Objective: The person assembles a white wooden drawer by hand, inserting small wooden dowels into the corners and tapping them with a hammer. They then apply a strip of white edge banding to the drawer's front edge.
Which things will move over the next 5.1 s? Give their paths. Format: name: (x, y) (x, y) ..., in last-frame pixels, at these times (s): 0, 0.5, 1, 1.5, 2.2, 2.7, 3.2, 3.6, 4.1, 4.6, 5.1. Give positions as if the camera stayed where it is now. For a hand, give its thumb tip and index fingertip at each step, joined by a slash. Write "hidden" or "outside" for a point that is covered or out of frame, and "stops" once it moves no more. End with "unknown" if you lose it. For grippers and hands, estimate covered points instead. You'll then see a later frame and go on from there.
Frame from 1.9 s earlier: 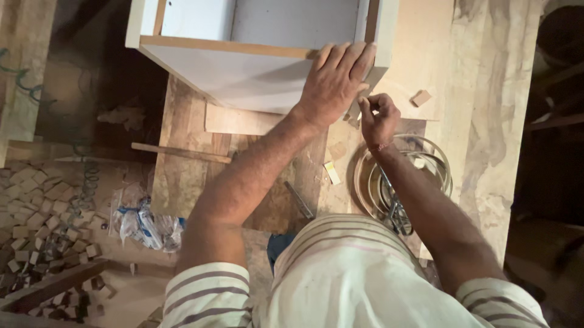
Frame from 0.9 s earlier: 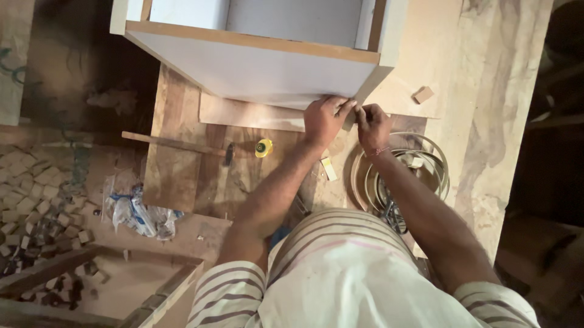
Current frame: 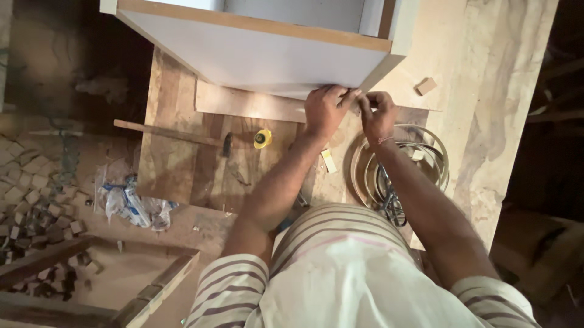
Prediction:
left hand: (356, 93)/(347, 93) (345, 107)/(340, 101) (344, 107)/(340, 106) (344, 106)/(339, 106) (343, 112)/(339, 107) (342, 111)/(338, 111) (342, 111)/(338, 110) (342, 112)/(339, 111) (341, 113)/(337, 110) (341, 113)/(337, 113) (344, 112)/(336, 118)
right hand: (360, 96)/(366, 99) (356, 107)/(359, 110) (355, 104)/(359, 110) (357, 104)/(360, 110) (356, 108)/(362, 110) (354, 109)/(361, 111) (354, 109)/(358, 112) (355, 110)/(359, 111) (357, 112)/(361, 111) (355, 112)/(363, 107) (356, 116)/(360, 117)

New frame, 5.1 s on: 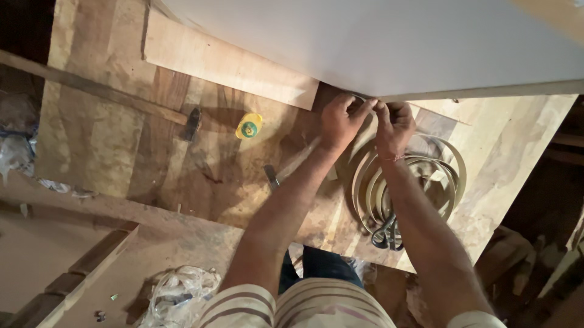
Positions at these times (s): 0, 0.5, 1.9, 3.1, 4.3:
left hand: (374, 100)/(359, 104) (370, 101)/(362, 97) (357, 101)/(352, 98) (351, 104)/(348, 90) (343, 102)/(345, 91)
right hand: (380, 103)/(384, 105) (386, 100)/(386, 106) (366, 108)/(378, 100) (359, 107)/(379, 88) (366, 95)/(369, 92)

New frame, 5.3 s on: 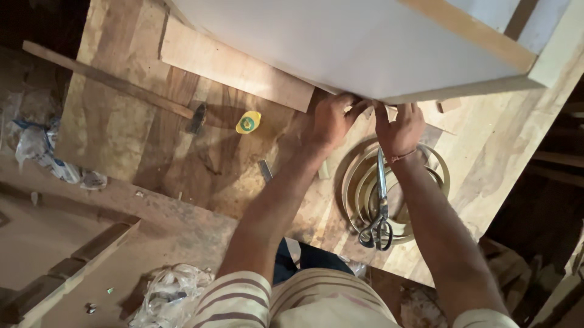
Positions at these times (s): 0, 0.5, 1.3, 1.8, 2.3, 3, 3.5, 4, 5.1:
left hand: (369, 104)/(361, 101) (371, 105)/(364, 102) (383, 108)/(377, 104) (406, 107)/(399, 106) (477, 121)/(496, 79) (507, 104)/(475, 40) (514, 103)/(486, 39) (518, 106)/(497, 39) (501, 112)/(488, 46)
right hand: (377, 101)/(391, 93) (374, 103)/(390, 94) (392, 111)/(417, 100) (426, 105)/(449, 97) (447, 104)/(467, 100) (430, 85)/(472, 64) (379, 100)/(402, 73) (439, 85)/(469, 87) (452, 90)/(478, 90)

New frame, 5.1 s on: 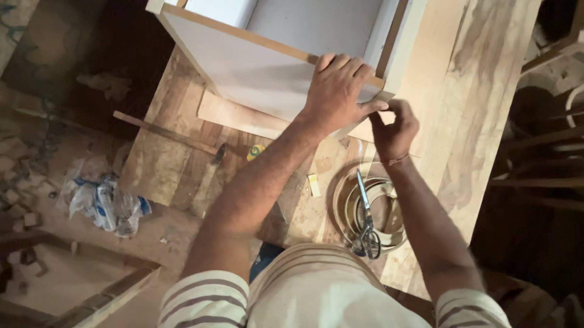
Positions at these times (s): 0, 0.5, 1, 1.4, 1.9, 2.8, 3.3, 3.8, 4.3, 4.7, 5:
left hand: (387, 109)/(365, 76) (392, 101)/(365, 79) (392, 99)/(366, 76) (390, 96)/(366, 75) (388, 90)/(361, 69) (389, 86)/(364, 63) (389, 86)/(366, 51) (388, 81)/(361, 64) (392, 84)/(365, 68) (390, 88)/(364, 68) (390, 89)/(362, 67)
right hand: (372, 110)/(384, 106) (380, 102)/(392, 101) (379, 103)/(392, 102) (367, 109)/(378, 109) (343, 131)/(348, 128) (335, 133)/(342, 134) (331, 137)/(341, 134) (337, 128)/(344, 127) (342, 131)/(350, 130) (338, 132)/(342, 131) (342, 130)/(345, 130)

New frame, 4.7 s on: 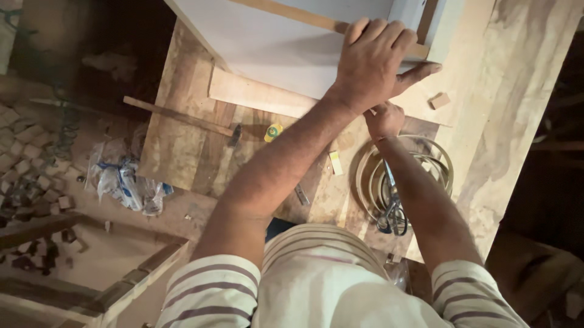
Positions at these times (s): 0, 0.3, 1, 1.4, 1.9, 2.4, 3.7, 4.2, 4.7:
hammer with long wooden handle: (182, 118) (182, 118) (182, 118) (182, 118) (182, 118) (182, 118) (182, 118) (182, 118) (151, 154)
left hand: (438, 67)/(406, 44) (439, 69)/(404, 43) (440, 65)/(404, 38) (440, 64)/(405, 37) (447, 74)/(415, 42) (439, 78)/(411, 51) (344, 76)/(345, 67) (220, 141)/(214, 127) (199, 161)/(203, 148)
right hand: (362, 109)/(368, 107) (368, 106)/(371, 107) (360, 106)/(366, 105) (373, 97)/(380, 98) (417, 77)/(428, 78) (385, 93)/(400, 88) (339, 193)/(347, 196) (313, 201)/(316, 199) (312, 216)/(317, 216)

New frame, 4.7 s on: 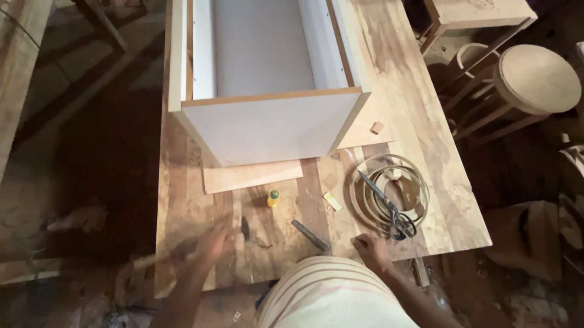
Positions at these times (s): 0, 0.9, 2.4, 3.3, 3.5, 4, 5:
hammer with long wooden handle: (192, 246) (464, 129) (465, 82) (462, 83) (463, 83) (464, 79) (454, 88)
left hand: (234, 238)/(234, 225) (377, 95)/(353, 58) (376, 79)/(349, 53) (376, 79)/(349, 53) (379, 79)/(349, 52) (382, 78)/(349, 53) (388, 66)/(353, 57)
right hand: (352, 242)/(355, 242) (438, 128)/(444, 120) (420, 95)/(426, 74) (419, 93)/(422, 75) (420, 90)/(425, 71) (422, 90)/(427, 70) (413, 98)/(418, 82)

